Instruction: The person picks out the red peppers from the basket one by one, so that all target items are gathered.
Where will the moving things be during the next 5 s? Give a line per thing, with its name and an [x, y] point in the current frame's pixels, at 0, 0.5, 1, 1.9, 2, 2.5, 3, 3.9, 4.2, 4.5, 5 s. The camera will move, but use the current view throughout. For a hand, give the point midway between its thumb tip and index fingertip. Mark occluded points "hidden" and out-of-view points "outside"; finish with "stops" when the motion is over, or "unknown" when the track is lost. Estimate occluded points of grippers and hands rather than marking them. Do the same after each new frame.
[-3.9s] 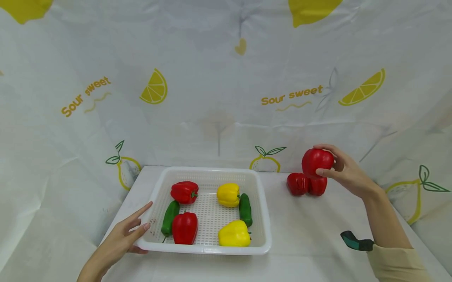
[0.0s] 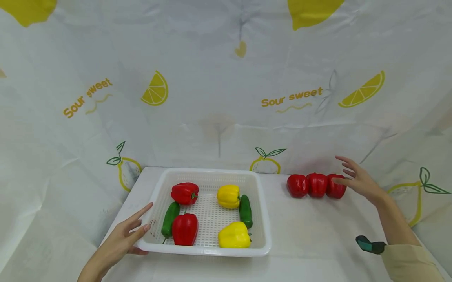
red bell pepper: [185, 193] [185, 193] [185, 193] [185, 193] [185, 193] [185, 193] [185, 193] [185, 200] [185, 200] [185, 201] [191, 201]
right hand: [340, 168] [317, 160] [289, 158] [245, 162] [238, 164] [214, 173] [198, 181] [194, 196] [192, 196] [189, 200] [193, 198]

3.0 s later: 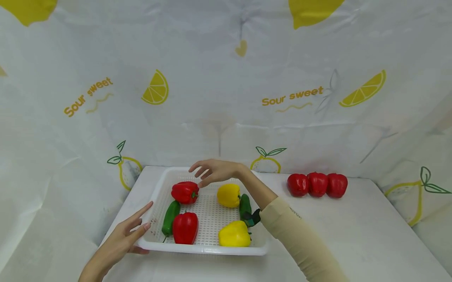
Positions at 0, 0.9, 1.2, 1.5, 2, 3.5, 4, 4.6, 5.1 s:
red bell pepper: [185, 193] [185, 199] [185, 200] [186, 201] [192, 201] [222, 153] [240, 154] [260, 164] [269, 170]
right hand: [199, 180] [195, 195] [192, 195] [189, 199] [194, 197] [228, 150] [245, 152] [267, 154] [276, 166]

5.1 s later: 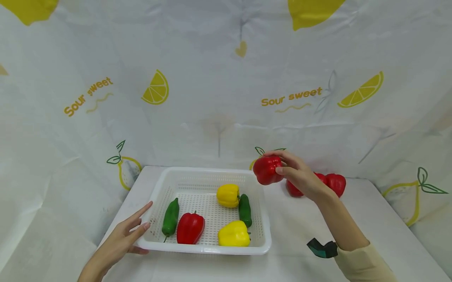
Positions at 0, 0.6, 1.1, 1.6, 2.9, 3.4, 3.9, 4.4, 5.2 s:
red bell pepper: [268, 170] [279, 172] [283, 174] [283, 179] [301, 196] [303, 205] [305, 206] stops
right hand: [275, 166] [284, 175] [287, 177] [287, 179] [308, 197] [310, 205] [312, 206] stops

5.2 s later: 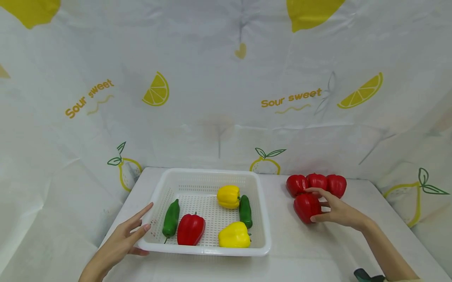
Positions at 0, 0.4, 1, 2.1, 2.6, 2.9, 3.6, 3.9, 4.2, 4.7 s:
right hand: [316, 207] [317, 196] [289, 188] [227, 196] [204, 202] [196, 211] [194, 225] stops

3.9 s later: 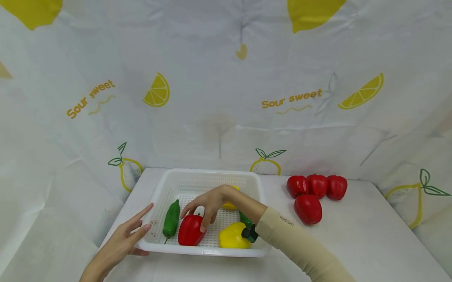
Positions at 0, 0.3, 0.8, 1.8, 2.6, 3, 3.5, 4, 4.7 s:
red bell pepper: [191, 231] [194, 231] [193, 227] [212, 188] [269, 177] [299, 175] [324, 187] [336, 191] [339, 194]
right hand: [196, 227] [197, 230] [196, 227] [216, 188] [274, 172] [306, 167] [328, 184] [337, 192] [340, 195]

